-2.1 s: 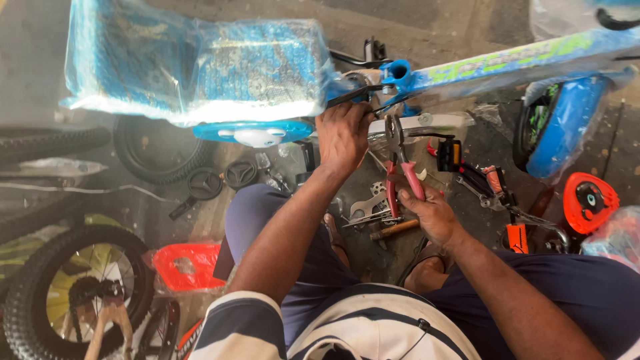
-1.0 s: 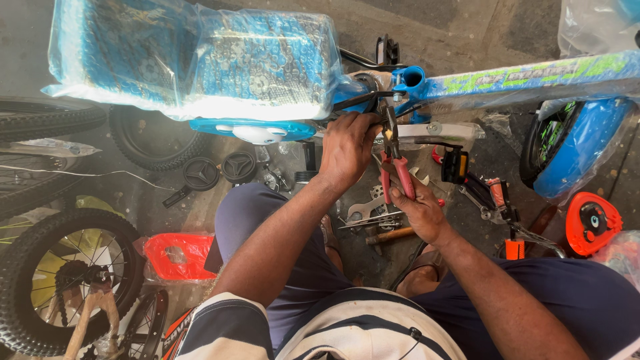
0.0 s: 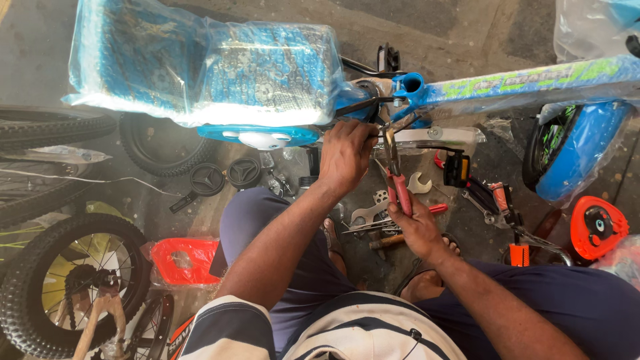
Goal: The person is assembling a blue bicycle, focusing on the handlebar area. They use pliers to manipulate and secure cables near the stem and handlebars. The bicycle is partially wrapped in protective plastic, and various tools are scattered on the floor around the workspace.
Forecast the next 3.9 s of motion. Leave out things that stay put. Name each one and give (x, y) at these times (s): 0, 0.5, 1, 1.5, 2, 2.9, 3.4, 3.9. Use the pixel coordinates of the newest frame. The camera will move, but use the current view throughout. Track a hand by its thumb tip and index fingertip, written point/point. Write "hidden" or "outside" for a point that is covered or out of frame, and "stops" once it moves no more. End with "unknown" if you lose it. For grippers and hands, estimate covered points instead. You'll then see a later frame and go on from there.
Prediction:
pliers with red handles: (395, 173) (383, 183) (385, 174) (386, 159) (389, 157) stops
black brake cable: (402, 127) (388, 120) (390, 122) (395, 122) (393, 122) (400, 121) stops
left hand: (374, 139)/(375, 132) (366, 132)/(362, 116) (369, 131)/(366, 124) (371, 135)/(369, 130) (369, 135)/(369, 130) (375, 137)/(372, 132) stops
right hand: (388, 205)/(389, 183) (384, 215)/(382, 194) (385, 206)/(381, 189) (382, 192)/(380, 171) (383, 185)/(406, 154) (387, 190)/(381, 173) (384, 192)/(384, 164) (379, 194)/(386, 159)

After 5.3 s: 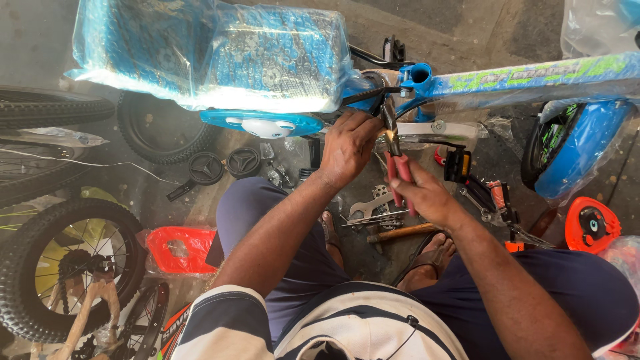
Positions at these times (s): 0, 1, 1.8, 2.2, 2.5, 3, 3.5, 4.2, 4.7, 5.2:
pliers with red handles: (395, 154) (394, 155) (392, 154) (392, 155) (392, 155) (398, 164) (398, 165) (401, 173) (389, 175) (398, 170)
left hand: (375, 132)/(381, 122) (377, 133)/(378, 125) (377, 132)/(376, 126) (376, 135)/(370, 137) (377, 134)/(372, 134) (378, 133)/(374, 132) (376, 130)/(371, 132) (378, 127)/(386, 130) (390, 137)/(377, 146) (372, 118)/(377, 123)
right hand: (391, 180)/(387, 160) (378, 188)/(380, 181) (385, 177)/(387, 176) (384, 181)/(386, 175) (383, 180)/(389, 179) (392, 187)/(389, 183) (386, 187)/(390, 177) (402, 211)/(384, 198) (373, 188)/(383, 176) (398, 200)/(376, 189)

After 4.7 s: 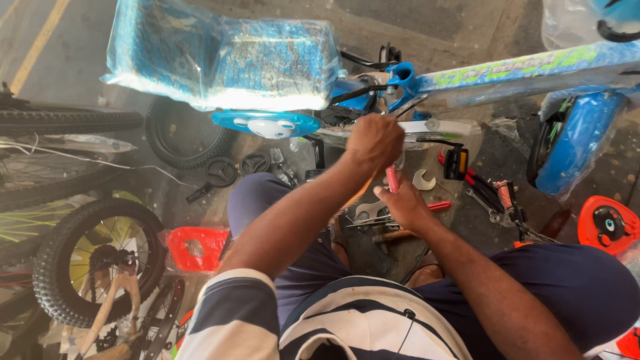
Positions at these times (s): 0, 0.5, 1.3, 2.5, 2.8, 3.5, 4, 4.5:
pliers with red handles: (392, 176) (393, 164) (392, 160) (384, 161) (383, 161) (385, 166) (385, 172) (385, 171)
black brake cable: (407, 109) (399, 109) (401, 106) (393, 114) (390, 115) (396, 119) stops
left hand: (390, 138)/(378, 147) (370, 119)/(376, 124) (367, 122)/(374, 120) (366, 139)/(364, 136) (366, 138)/(361, 133) (392, 167)/(391, 161) (402, 189)/(399, 177) (409, 187)/(402, 182)
right hand: (377, 188)/(387, 177) (393, 192)/(374, 184) (392, 190)/(375, 180) (380, 182)/(370, 171) (379, 186)/(374, 167) (380, 187)/(379, 187) (387, 190)/(384, 184) (389, 182)/(379, 175)

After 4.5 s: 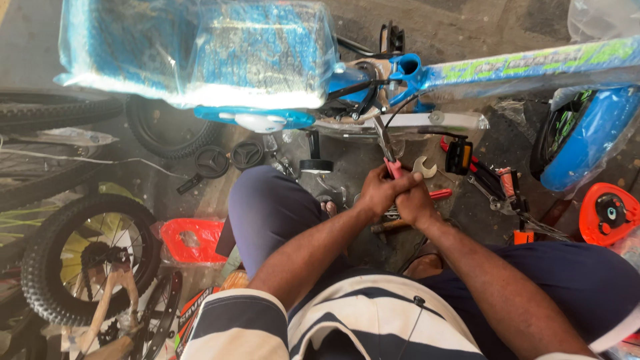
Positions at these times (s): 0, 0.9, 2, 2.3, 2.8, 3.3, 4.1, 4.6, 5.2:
pliers with red handles: (391, 161) (390, 153) (390, 155) (390, 155) (391, 158) (394, 151) (393, 158) (402, 180) (391, 166)
black brake cable: (400, 108) (398, 101) (395, 110) (397, 108) (395, 111) (400, 107) (394, 101) (400, 105) (395, 96)
left hand: (417, 179)/(408, 172) (369, 133)/(367, 118) (372, 141)/(373, 132) (379, 138)/(371, 127) (388, 142)/(378, 133) (374, 140)/(376, 128) (367, 128)/(366, 124) (413, 129)/(412, 132) (367, 106)/(383, 101)
right hand: (394, 172)/(384, 164) (385, 177)/(378, 169) (378, 180)/(382, 161) (377, 183)/(386, 169) (383, 180)/(391, 175) (391, 175)/(392, 167) (392, 181)/(387, 177) (388, 182)/(399, 163) (400, 197)/(399, 178)

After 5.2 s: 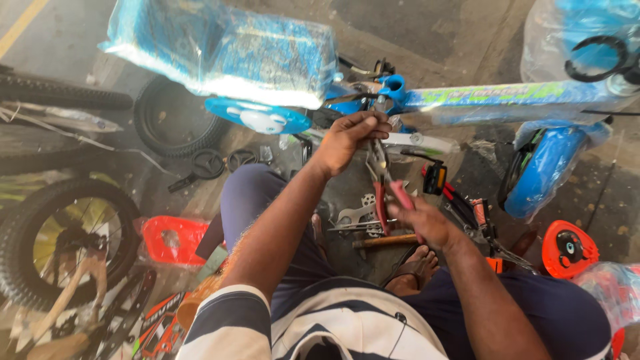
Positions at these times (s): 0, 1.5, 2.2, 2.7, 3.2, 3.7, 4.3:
pliers with red handles: (386, 182) (361, 223) (442, 196) (451, 195) (452, 196) (453, 204) (432, 200)
black brake cable: (396, 115) (396, 111) (418, 131) (423, 141) (422, 144) (425, 156) (415, 142)
left hand: (371, 121)/(385, 119) (385, 118)/(382, 111) (417, 136)/(419, 125) (424, 146)/(427, 138) (423, 150)/(424, 143) (423, 157)/(422, 154) (412, 149)/(418, 142)
right hand: (393, 210)/(392, 195) (362, 242)/(363, 240) (433, 220)/(436, 214) (440, 217)/(452, 220) (442, 220)/(458, 208) (460, 229)/(476, 203) (426, 229)/(421, 232)

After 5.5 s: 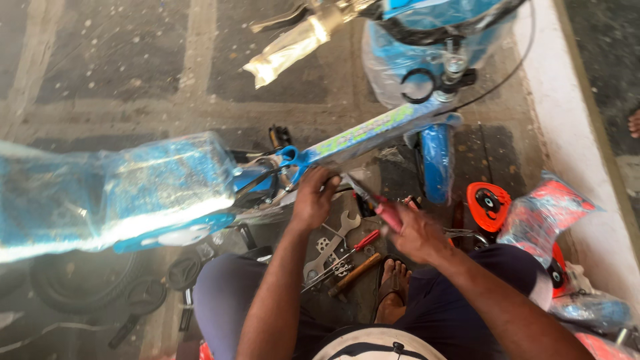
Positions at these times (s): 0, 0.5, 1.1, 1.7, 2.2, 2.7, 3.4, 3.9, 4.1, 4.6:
pliers with red handles: (379, 205) (367, 210) (361, 212) (361, 196) (358, 194) (358, 183) (352, 169) (359, 169) (352, 167) (342, 179)
black brake cable: (337, 174) (332, 175) (335, 168) (335, 173) (335, 169) (334, 159) hidden hidden hidden hidden
left hand: (338, 181)/(336, 178) (331, 174)/(333, 172) (334, 174)/(336, 168) (335, 177)/(336, 176) (336, 175)/(335, 177) (337, 164)/(337, 166) (324, 156)/(326, 147) (333, 155)/(334, 151) (326, 152)/(331, 146) (319, 174)/(313, 156)
right hand: (383, 230)/(385, 207) (367, 231)/(373, 220) (364, 228)/(349, 219) (357, 218)/(355, 205) (351, 218)/(352, 204) (351, 207)/(352, 193) (344, 188)/(355, 181) (350, 191)/(358, 175) (351, 191)/(353, 166) (345, 198)/(345, 180)

